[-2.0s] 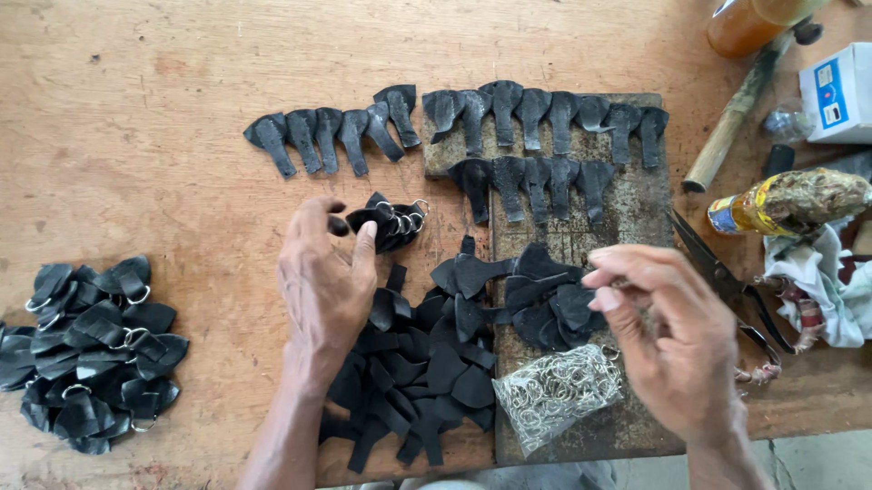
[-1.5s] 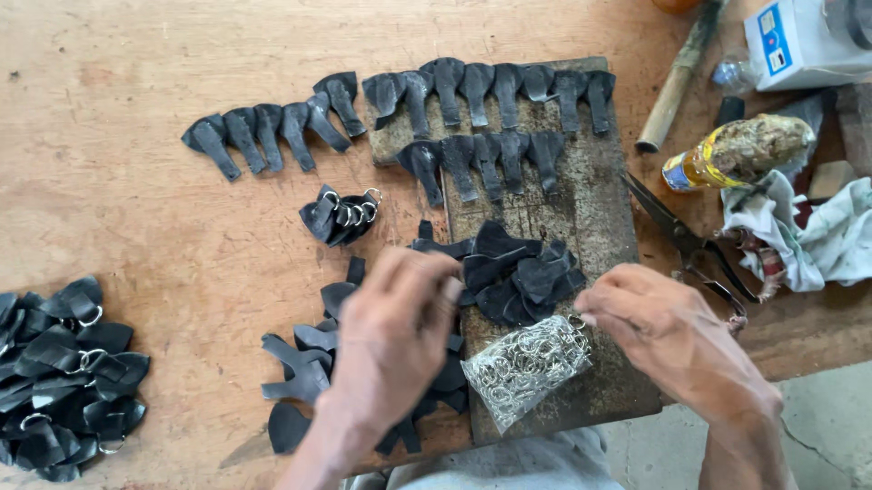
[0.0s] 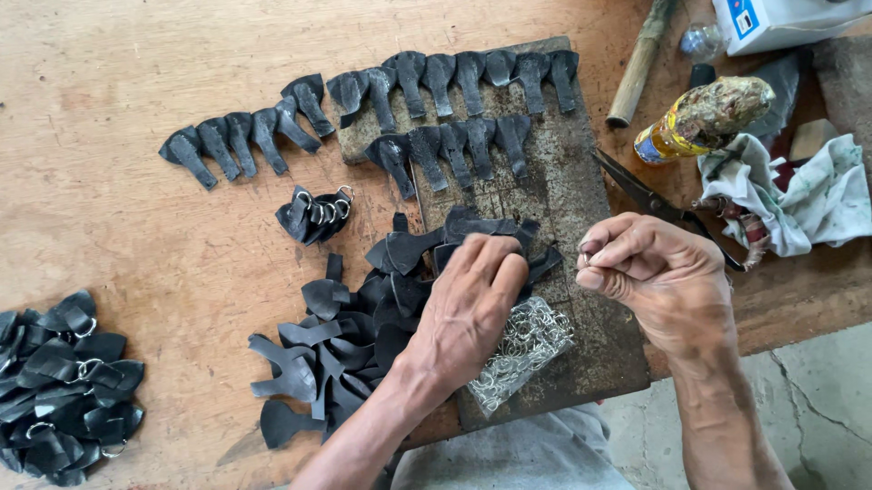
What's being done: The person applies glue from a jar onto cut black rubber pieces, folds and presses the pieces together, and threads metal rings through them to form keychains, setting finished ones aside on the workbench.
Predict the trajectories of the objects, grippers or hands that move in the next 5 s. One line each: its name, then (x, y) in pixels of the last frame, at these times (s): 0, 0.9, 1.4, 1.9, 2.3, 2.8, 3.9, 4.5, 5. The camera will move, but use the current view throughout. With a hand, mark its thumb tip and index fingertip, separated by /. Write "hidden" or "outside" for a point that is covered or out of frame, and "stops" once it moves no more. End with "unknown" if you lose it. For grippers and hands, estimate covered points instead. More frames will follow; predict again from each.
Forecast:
black rubber piece: hidden (470, 270) (477, 263) (480, 279) (482, 276) (478, 278) (484, 235) (484, 238) (492, 237)
small metal ring: (587, 259) (519, 261) (508, 261) (507, 269) (496, 273) (495, 272) (500, 244) (503, 245) (518, 236)
left hand: (507, 290)/(518, 271) (504, 279)/(504, 259) (505, 269)/(492, 255) (522, 296)/(514, 254) (507, 291)/(499, 255) (499, 291)/(496, 256) (494, 265)/(483, 253) (486, 262)/(481, 258) (474, 253)/(462, 221)
right hand: (585, 280)/(601, 260) (530, 284)/(528, 247) (512, 288)/(512, 254) (519, 271)/(522, 247) (531, 265)/(526, 246) (519, 272)/(522, 247) (511, 257)/(511, 230) (508, 259)/(501, 230) (518, 245)/(513, 227)

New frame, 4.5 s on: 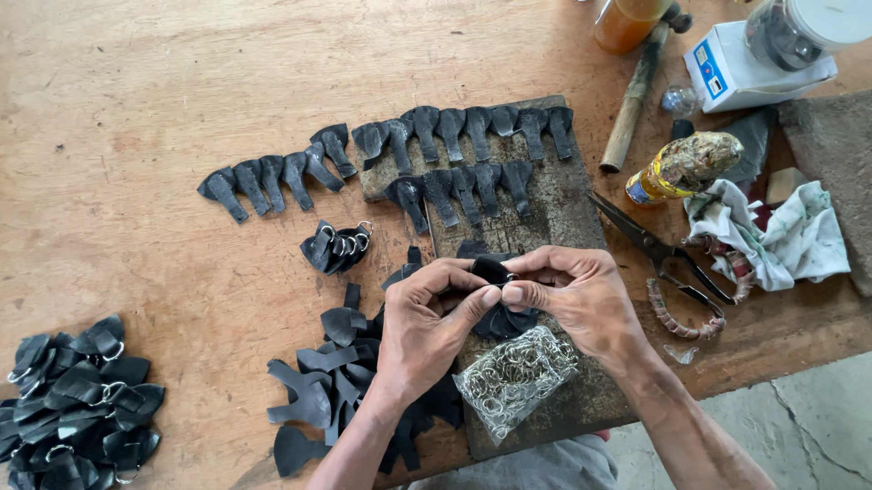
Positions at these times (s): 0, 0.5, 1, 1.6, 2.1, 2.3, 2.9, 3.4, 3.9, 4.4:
black rubber piece: (490, 272) (497, 272) (497, 273) (499, 271) (495, 273) (496, 275) (485, 281) (463, 290) stops
small metal ring: (508, 279) (522, 271) hidden hidden hidden hidden (504, 280) (486, 296) stops
left hand: (493, 295)/(488, 291) (481, 286)/(469, 256) (479, 285)/(470, 255) (446, 254)/(464, 244) (460, 258)/(488, 263) (483, 274)/(492, 269) (484, 291)/(481, 278) (470, 301)/(469, 284) (462, 305)/(452, 282) (460, 309)/(452, 287)
right hand: (513, 292)/(506, 266) (522, 280)/(517, 263) (521, 278)/(516, 260) (522, 275)/(519, 255) (518, 278)/(515, 260) (518, 281)/(514, 262) (504, 296)/(510, 283) (523, 303)/(510, 267) (508, 297)/(491, 275) (494, 309)/(480, 278)

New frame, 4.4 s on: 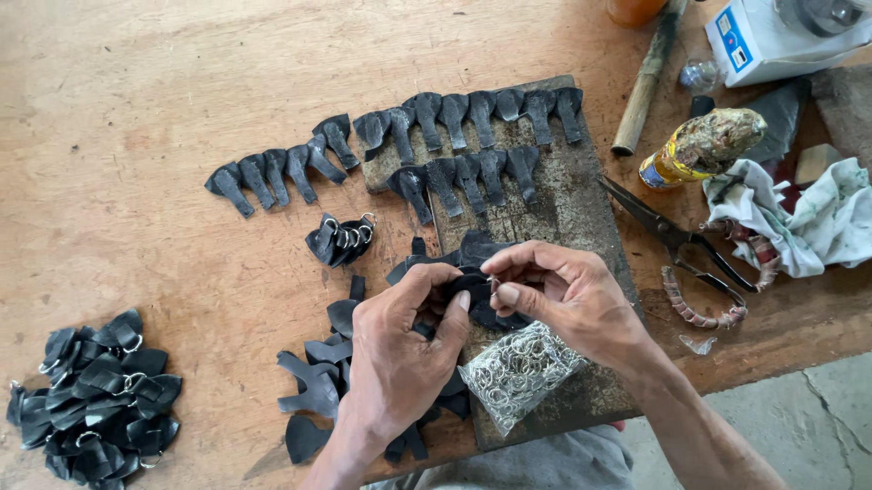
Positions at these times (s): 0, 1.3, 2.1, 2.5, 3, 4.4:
black rubber piece: (469, 286) (489, 293) (312, 260) (341, 237) (328, 239) (328, 239)
small metal ring: (492, 284) (507, 301) (404, 245) (363, 222) hidden (333, 225)
left hand: (465, 300)/(457, 278) (485, 311)/(484, 292) (366, 256)/(357, 250) (368, 239)/(352, 225) (377, 260)/(354, 231) (478, 269)/(480, 228)
right hand: (501, 299)/(488, 268) (507, 313)/(500, 288) (468, 326)/(457, 272) (517, 276)/(504, 243) (593, 292)/(580, 267) (583, 291)/(574, 277)

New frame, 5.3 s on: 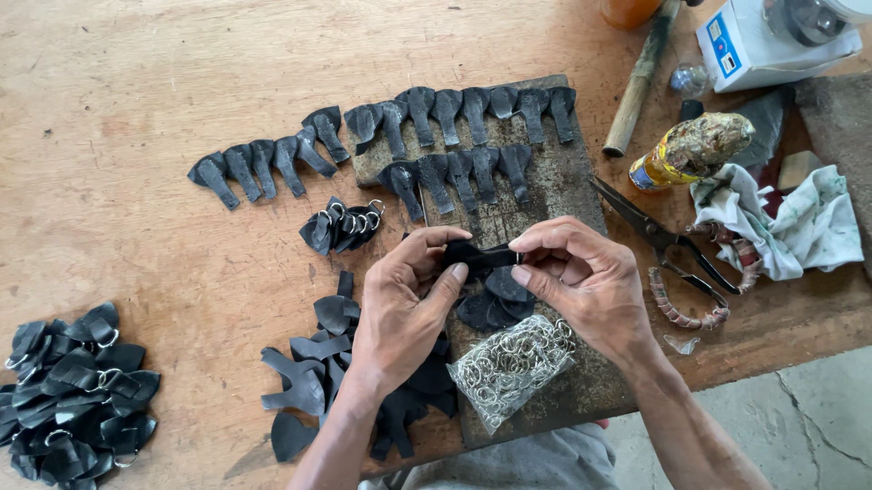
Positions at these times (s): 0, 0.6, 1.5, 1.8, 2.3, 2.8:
black rubber piece: (473, 255) (482, 260) (493, 262) (496, 265) (492, 254) (493, 255)
left hand: (464, 269)/(467, 239) (462, 274)/(486, 255) (489, 280)/(490, 245) (491, 281)/(490, 266) (494, 268)/(485, 266) (480, 265)/(484, 257)

